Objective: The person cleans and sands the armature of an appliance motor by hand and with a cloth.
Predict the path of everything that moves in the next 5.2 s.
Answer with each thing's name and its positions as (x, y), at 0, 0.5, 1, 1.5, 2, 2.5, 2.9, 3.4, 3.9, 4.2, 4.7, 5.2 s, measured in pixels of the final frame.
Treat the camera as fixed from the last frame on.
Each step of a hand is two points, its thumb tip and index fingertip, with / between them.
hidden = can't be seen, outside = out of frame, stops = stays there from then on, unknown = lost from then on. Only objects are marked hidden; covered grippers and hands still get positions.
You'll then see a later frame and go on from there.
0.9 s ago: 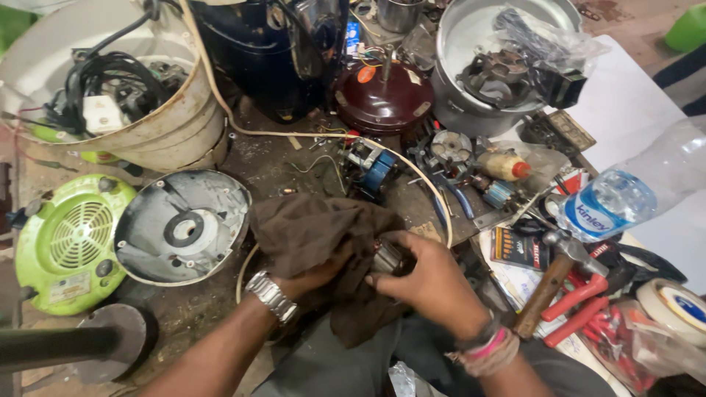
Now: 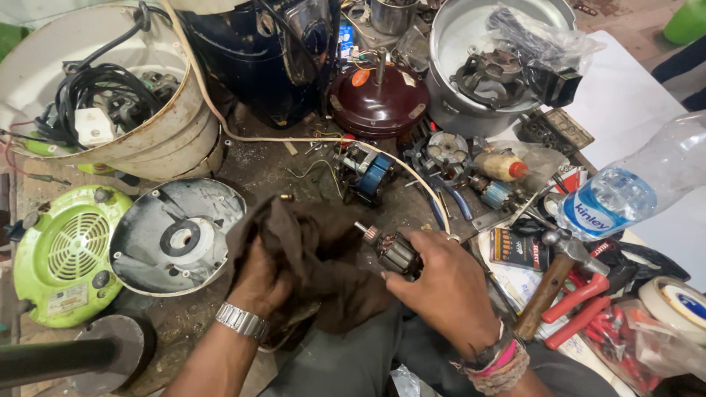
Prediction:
brown cloth: (314, 256) (326, 263) (330, 257) (328, 260) (322, 263) (327, 277) (331, 264) (328, 266) (329, 287) (335, 294) (337, 304) (337, 304)
motor armature with fan: (397, 254) (392, 257) (389, 261) (386, 263) (387, 264) (411, 229) (411, 229) (411, 230) (414, 233) (434, 225) (472, 205) (474, 207)
piece of sandpaper: (416, 239) (416, 239) (416, 239) (416, 239) (416, 239) (416, 239) (416, 239) (416, 239) (416, 239) (416, 239) (416, 239) (393, 229)
left hand: (273, 221)/(295, 215) (332, 249)/(336, 229) (342, 246)/(344, 223) (339, 242)/(341, 219) (339, 242)/(346, 219) (317, 249)/(328, 242) (345, 276)/(349, 266) (343, 260)/(339, 238) (355, 267)/(356, 247) (304, 256)/(308, 246) (399, 281)/(393, 267) (378, 214)/(375, 214)
right hand: (389, 276)/(405, 233) (380, 276)/(382, 259) (378, 278)/(375, 260) (393, 261)/(379, 258) (401, 247)/(381, 259) (422, 215)/(408, 212) (412, 228)/(405, 225) (405, 234)/(404, 224) (414, 229)/(407, 230) (434, 222)/(429, 222) (483, 197)/(473, 194) (483, 199)/(480, 200)

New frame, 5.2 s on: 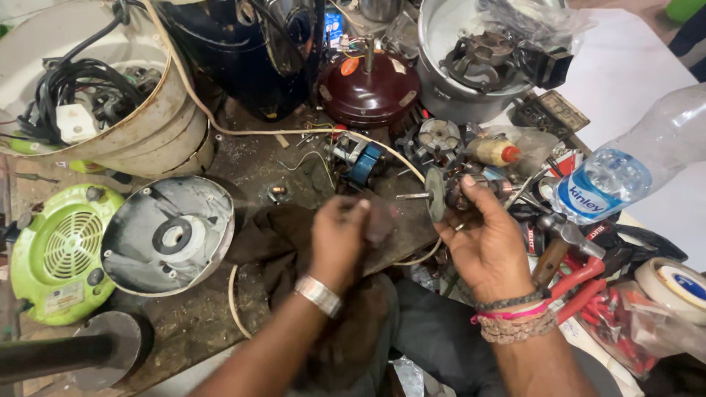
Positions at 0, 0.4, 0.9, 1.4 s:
motor armature with fan: (461, 194) (437, 203) (430, 203) (424, 205)
piece of sandpaper: (375, 218) (358, 205) (354, 204) (352, 219)
left hand: (367, 205)/(365, 205) (345, 201)/(345, 202) (348, 217)/(347, 208) (360, 222)/(363, 210)
right hand: (470, 186)/(467, 186) (444, 193)/(441, 196) (437, 195)/(433, 194) (429, 198)/(427, 190)

